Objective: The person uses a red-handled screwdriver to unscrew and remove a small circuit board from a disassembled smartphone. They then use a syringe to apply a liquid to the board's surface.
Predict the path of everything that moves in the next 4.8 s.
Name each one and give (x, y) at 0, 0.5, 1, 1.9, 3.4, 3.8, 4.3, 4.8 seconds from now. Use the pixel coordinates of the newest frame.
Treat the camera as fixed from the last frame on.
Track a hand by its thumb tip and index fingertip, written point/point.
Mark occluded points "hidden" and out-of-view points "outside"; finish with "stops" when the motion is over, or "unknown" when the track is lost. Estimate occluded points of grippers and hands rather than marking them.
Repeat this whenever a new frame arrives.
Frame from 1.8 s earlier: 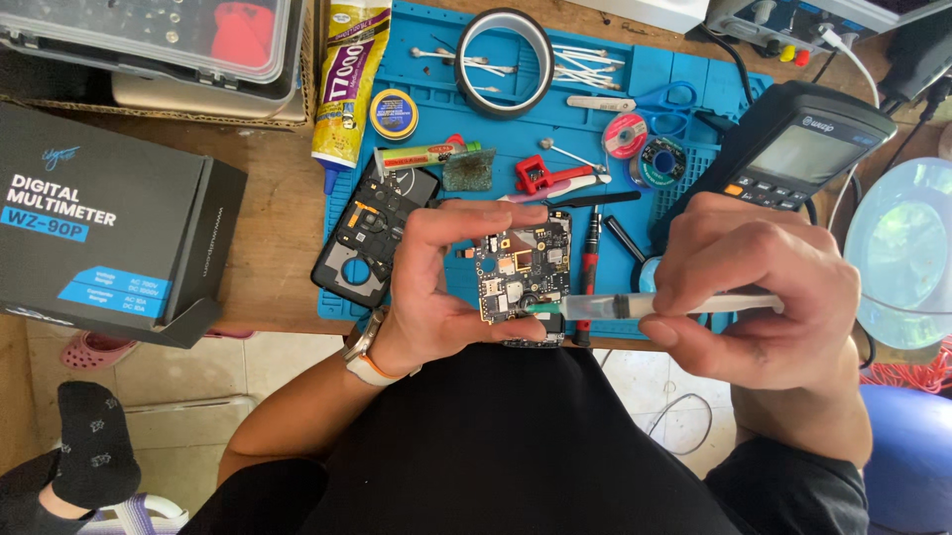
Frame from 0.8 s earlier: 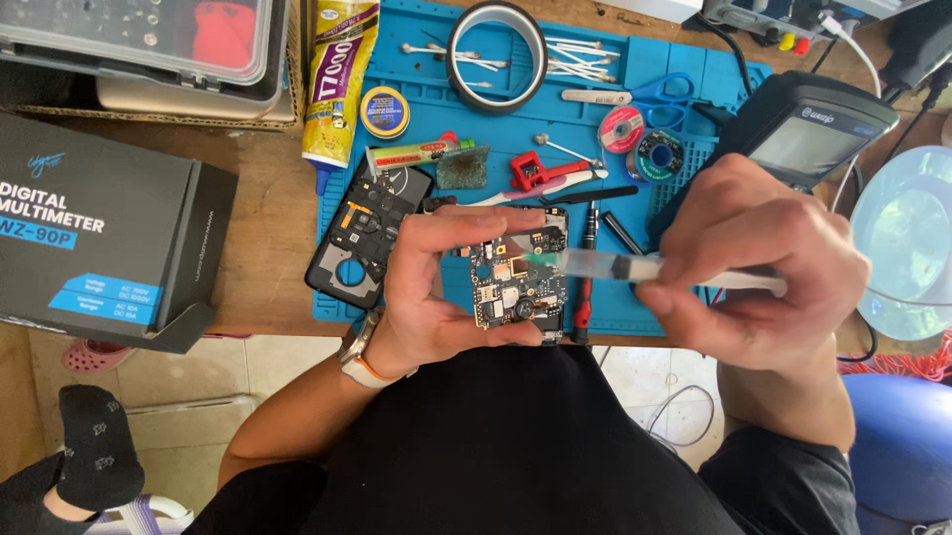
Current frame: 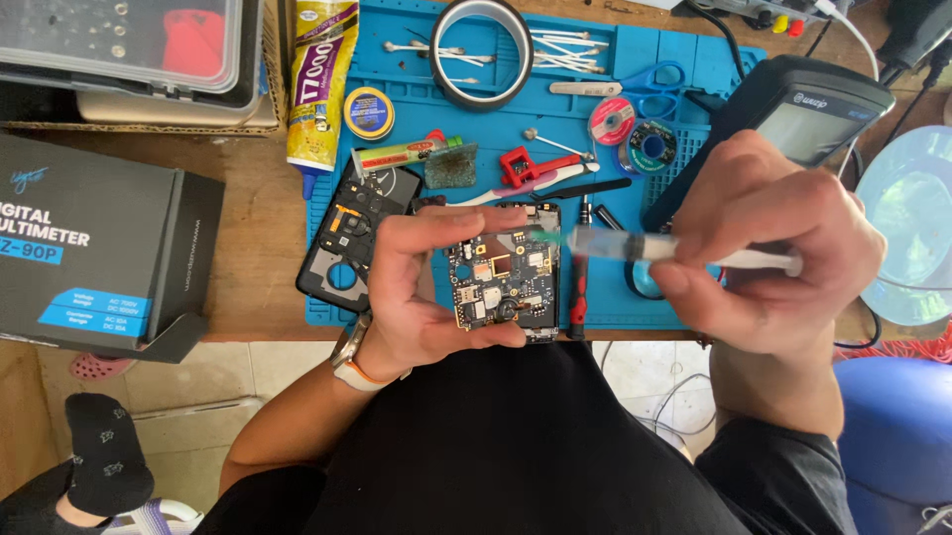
small black circuit board: (500, 278) (499, 277) (500, 278) (495, 283) (505, 292) (508, 294) stops
clear syringe with green needle: (665, 250) (656, 298) (688, 296) (704, 322) (738, 309) (730, 294) (731, 269) (680, 299)
left hand: (521, 345)/(469, 228) (519, 343)/(466, 228) (518, 340)/(466, 226) (506, 356)/(458, 231) (516, 361)/(474, 242) (520, 364)/(479, 246) stops
right hand: (650, 250)/(706, 242) (644, 308)/(688, 293) (669, 299)/(720, 289) (687, 337)/(729, 317) (729, 323)/(768, 302) (728, 304)/(767, 288) (725, 272)/(763, 264) (669, 307)/(708, 289)

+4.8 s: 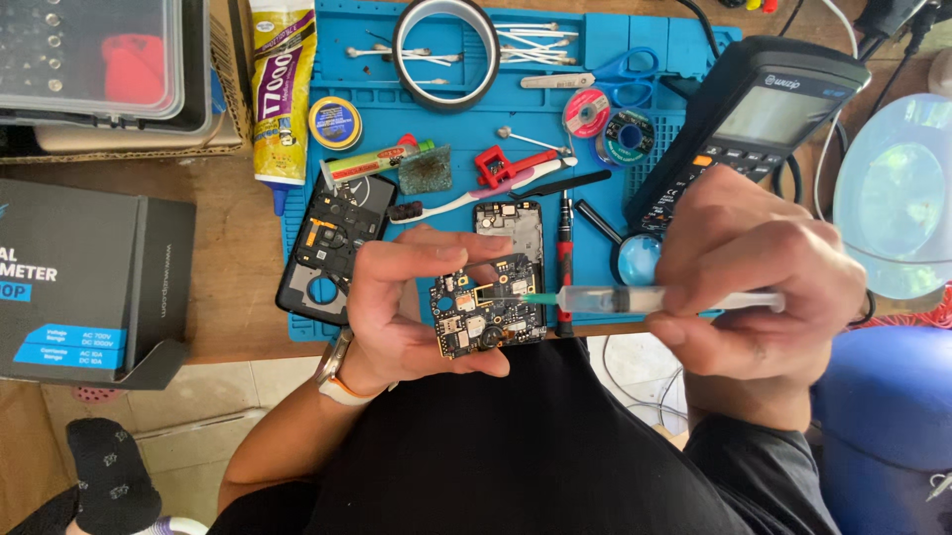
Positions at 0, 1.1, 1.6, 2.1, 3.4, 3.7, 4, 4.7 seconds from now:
small black circuit board: (485, 305) (473, 298) (445, 284) (418, 267) (417, 265) (417, 277) (448, 283) (469, 297)
clear syringe with green needle: (654, 300) (689, 250) (536, 258) (544, 243) stops
pink and white toothbrush: (485, 192) (485, 192) (485, 192) (485, 192) (523, 201) (542, 205) (650, 240) (572, 310)
left hand: (501, 374)/(452, 262) (497, 363)/(438, 251) (456, 349)/(406, 222) (437, 330)/(366, 209) (430, 329)/(376, 209) (433, 346)/(370, 224) (466, 353)/(408, 230) (479, 367)/(433, 242)
right hand: (642, 311)/(680, 290) (679, 258)/(732, 249) (530, 268)/(556, 251) (553, 159)/(563, 179) (535, 207)/(535, 183) (606, 219)/(614, 198) (693, 256)/(681, 228) (598, 316)/(582, 282)

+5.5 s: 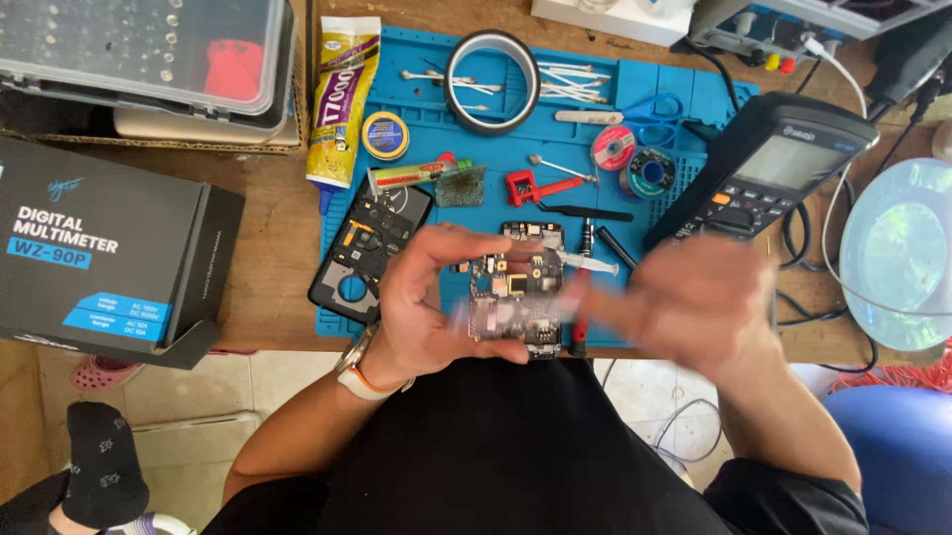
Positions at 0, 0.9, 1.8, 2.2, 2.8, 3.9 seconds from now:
pink and white toothbrush: (573, 305) (609, 269) (655, 262) (652, 310) (602, 303) (628, 306)
left hand: (522, 367)/(492, 243) (513, 358)/(485, 240) (511, 350)/(480, 236) (506, 352)/(474, 233) (525, 363)/(488, 250) (527, 368)/(490, 251)
right hand: (584, 300)/(577, 293) (613, 269)/(617, 266) (662, 279)/(649, 242) (665, 320)/(643, 290) (596, 297)/(597, 279) (635, 311)/(617, 291)

